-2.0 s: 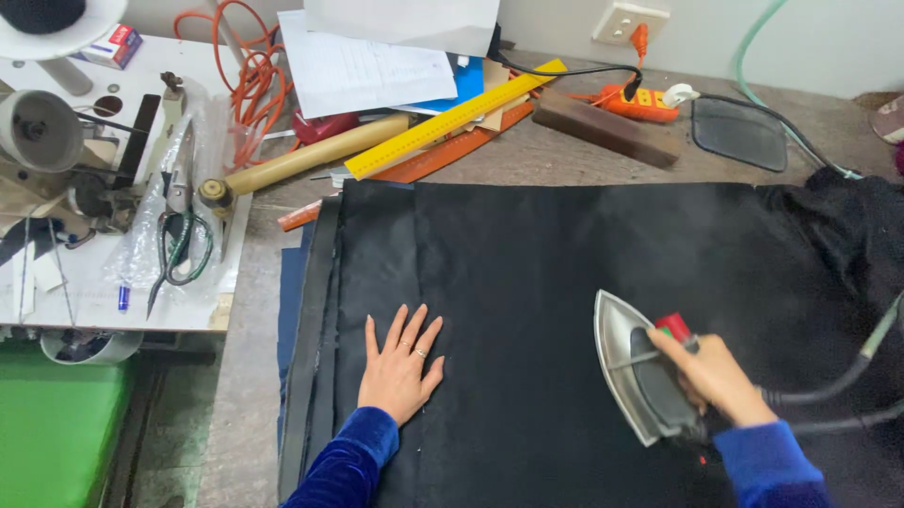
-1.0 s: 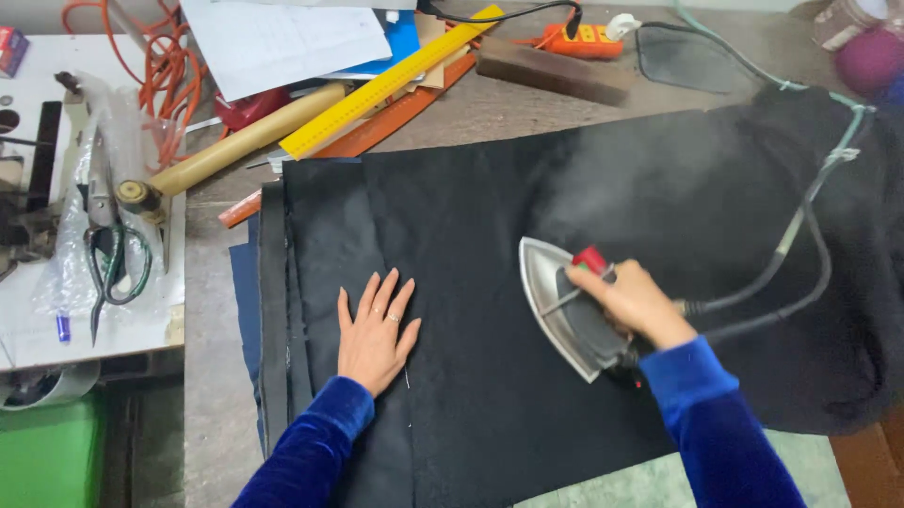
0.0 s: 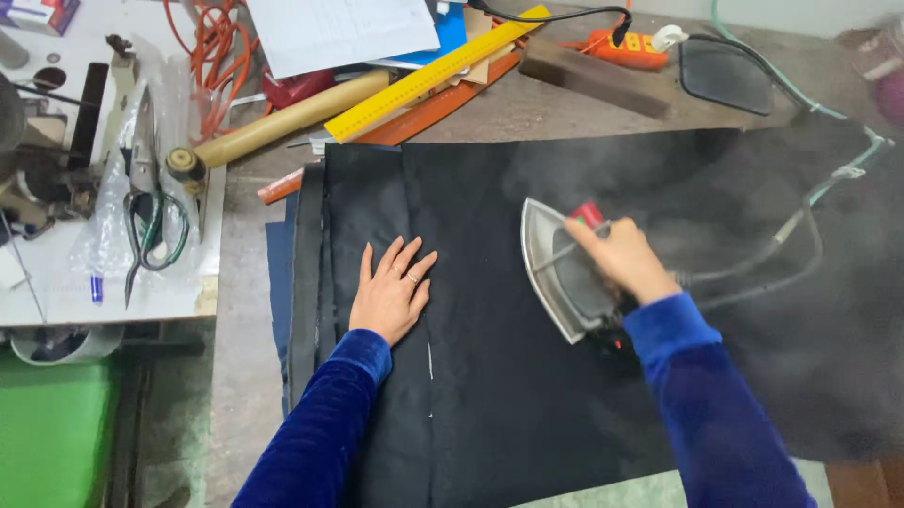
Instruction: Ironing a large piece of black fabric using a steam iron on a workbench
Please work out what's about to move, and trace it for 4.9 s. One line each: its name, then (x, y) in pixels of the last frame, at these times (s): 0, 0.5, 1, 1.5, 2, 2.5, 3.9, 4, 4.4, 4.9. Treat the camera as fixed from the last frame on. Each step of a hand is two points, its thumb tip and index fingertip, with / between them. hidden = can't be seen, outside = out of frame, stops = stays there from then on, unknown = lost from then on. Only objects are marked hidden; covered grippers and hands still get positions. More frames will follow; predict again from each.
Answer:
left hand: (426, 284)/(436, 256) (410, 285)/(433, 257) (406, 280)/(426, 252) (392, 231)/(415, 206) (393, 225)/(410, 200) (387, 223)/(409, 204) (345, 302)/(357, 268) (348, 298)/(359, 269) (376, 252)/(390, 229) (385, 221)/(403, 199)
right hand: (556, 227)/(594, 250) (542, 304)/(567, 343) (509, 155)/(553, 190) (503, 275)/(523, 313) (483, 206)/(512, 253) (481, 290)/(501, 325) (478, 318)/(495, 359) (482, 356)/(498, 399) (473, 421)/(486, 468) (439, 234)/(456, 280)

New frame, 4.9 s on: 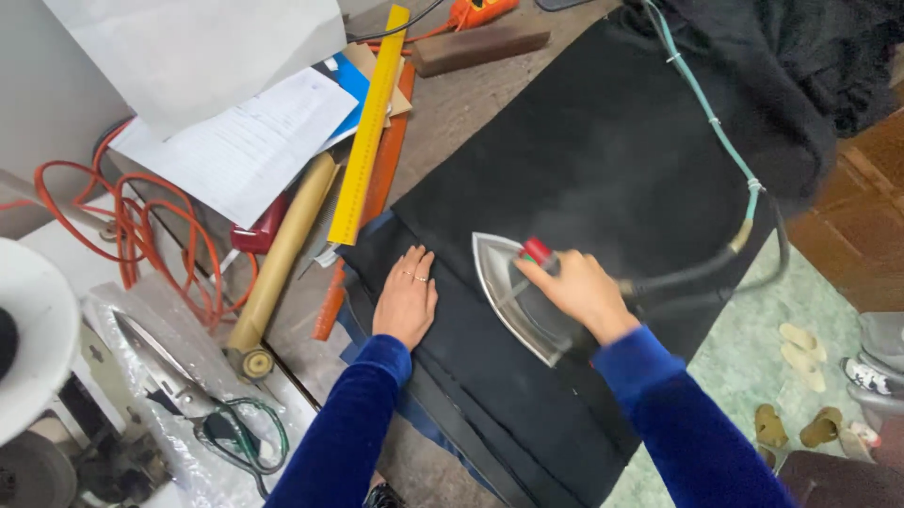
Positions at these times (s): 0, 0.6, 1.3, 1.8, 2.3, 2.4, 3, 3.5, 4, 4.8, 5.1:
left hand: (432, 281)/(432, 253) (428, 280)/(431, 265) (499, 346)/(481, 318) (492, 361)/(480, 334) (495, 374)/(487, 345) (494, 374)/(485, 346) (556, 302)/(535, 283) (585, 286)/(546, 278) (583, 288)/(545, 280) (577, 291)/(543, 286) (571, 296)/(541, 291)
right hand: (517, 265)/(546, 289) (517, 229)/(554, 249) (639, 329)/(654, 328) (628, 321)/(640, 295) (576, 203)/(595, 184) (574, 186)/(593, 171) (666, 266)/(668, 237) (688, 123)/(693, 107) (721, 128)/(719, 122) (689, 123)/(689, 106) (616, 87)/(612, 68)

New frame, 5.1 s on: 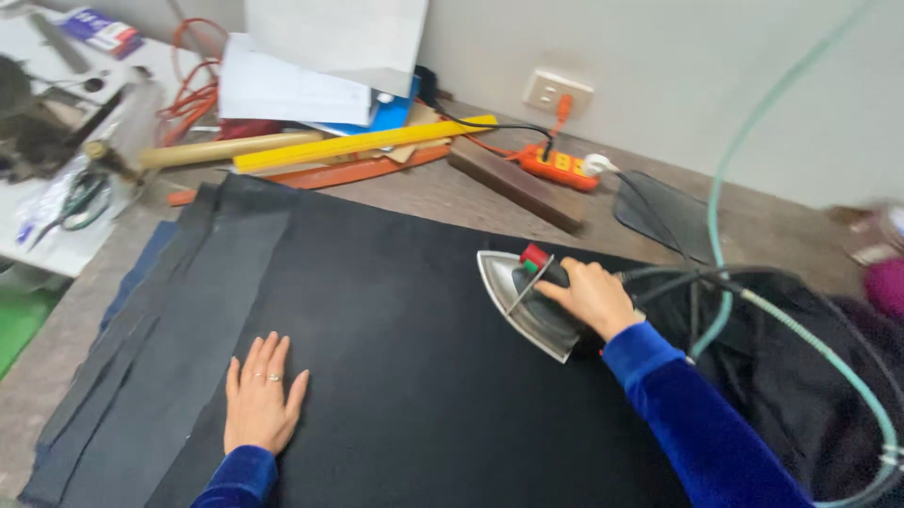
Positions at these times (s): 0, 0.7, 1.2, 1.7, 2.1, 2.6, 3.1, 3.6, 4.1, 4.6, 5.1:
left hand: (304, 378)/(286, 340) (305, 374)/(292, 339) (302, 374)/(289, 337) (300, 372)/(287, 338) (299, 357)/(283, 326) (354, 308)/(356, 292) (375, 239)/(372, 208) (354, 262)/(351, 243) (343, 286)/(342, 268) stops
right hand: (537, 286)/(565, 278) (445, 176)/(471, 164) (449, 179)/(461, 147) (661, 403)/(676, 374) (723, 440)/(725, 423) (726, 354)/(715, 343) (727, 307)/(730, 273) (758, 377)/(776, 361) (744, 365)/(749, 348) (740, 290)/(735, 277) (667, 299)/(670, 267)

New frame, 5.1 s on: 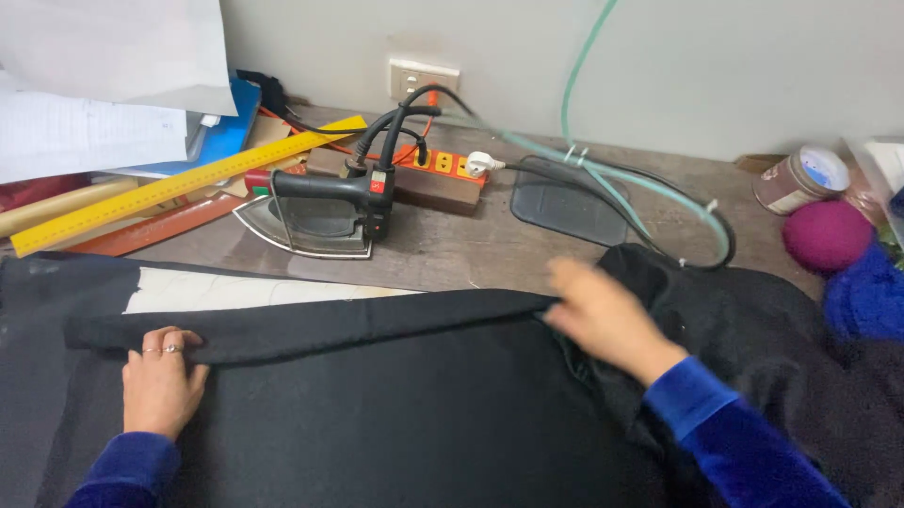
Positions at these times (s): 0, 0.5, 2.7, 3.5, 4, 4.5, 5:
large black fabric: (480, 402) (487, 400) (396, 506) (500, 453) (503, 446) (525, 467) (498, 477)
left hand: (200, 368)/(195, 342) (135, 338)/(145, 307) outside (77, 396)/(22, 367) (287, 414)/(267, 369) stops
right hand: (562, 313)/(561, 275) (630, 335)/(636, 300) outside/(884, 506) (659, 367)/(646, 392) (767, 374)/(782, 338) (863, 380)/(880, 329) (601, 408)/(593, 378)

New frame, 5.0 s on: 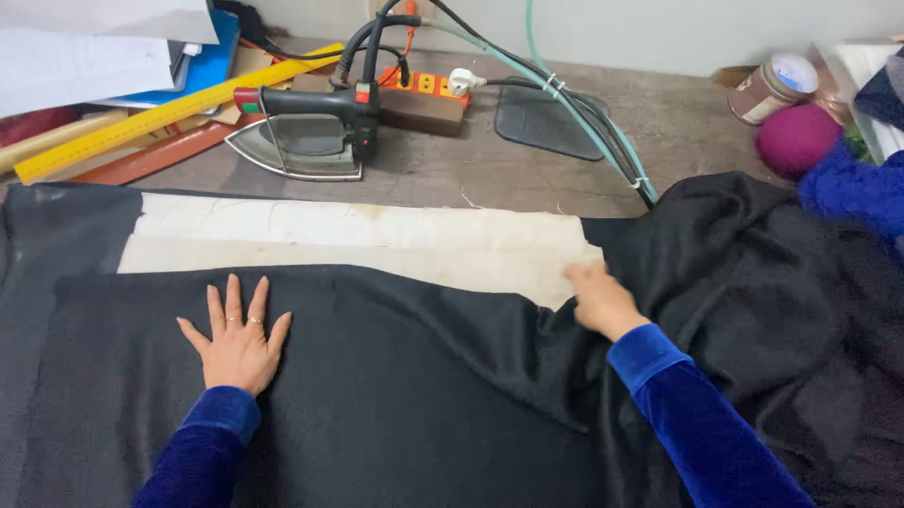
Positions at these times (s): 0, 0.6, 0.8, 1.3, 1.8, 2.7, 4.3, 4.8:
steam iron: (305, 137) (305, 137) (305, 137) (305, 137) (305, 137) (305, 137) (331, 193) (512, 356)
large black fabric: (494, 388) (488, 383) (486, 374) (486, 373) (490, 377) (443, 364) stops
left hand: (288, 316)/(266, 282) (290, 316)/(267, 282) (289, 315)/(268, 281) (287, 318)/(264, 281) (287, 318)/(264, 282) (232, 338)/(213, 298) unknown
right hand: (583, 305)/(576, 281) (570, 289)/(569, 261) (644, 291)/(647, 267) (624, 272)/(600, 243) (658, 301)/(676, 282) (585, 320)/(605, 292) (310, 173)/(345, 173) (493, 366)/(530, 353)

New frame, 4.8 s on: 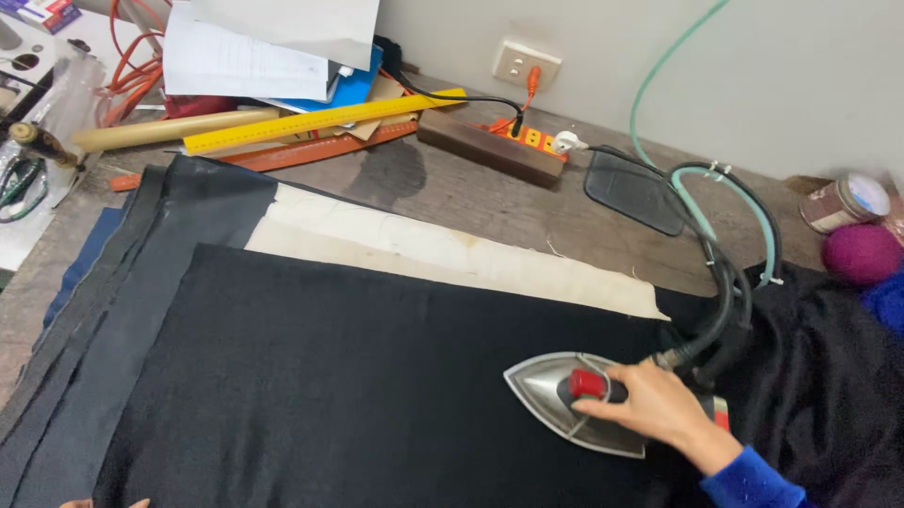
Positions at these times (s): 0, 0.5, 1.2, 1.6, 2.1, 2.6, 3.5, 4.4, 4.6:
steam iron: (586, 404) (616, 379) (449, 352) (295, 333) (268, 328) (486, 360) (545, 367) (486, 367) (423, 351)
right hand: (576, 408)/(611, 404) (603, 354)/(631, 373) (422, 325)/(467, 343) (245, 297)/(313, 313) (215, 302)/(288, 294) (464, 338)/(513, 358) (534, 346)/(567, 365) (470, 340)/(520, 357) (407, 323)/(451, 341)

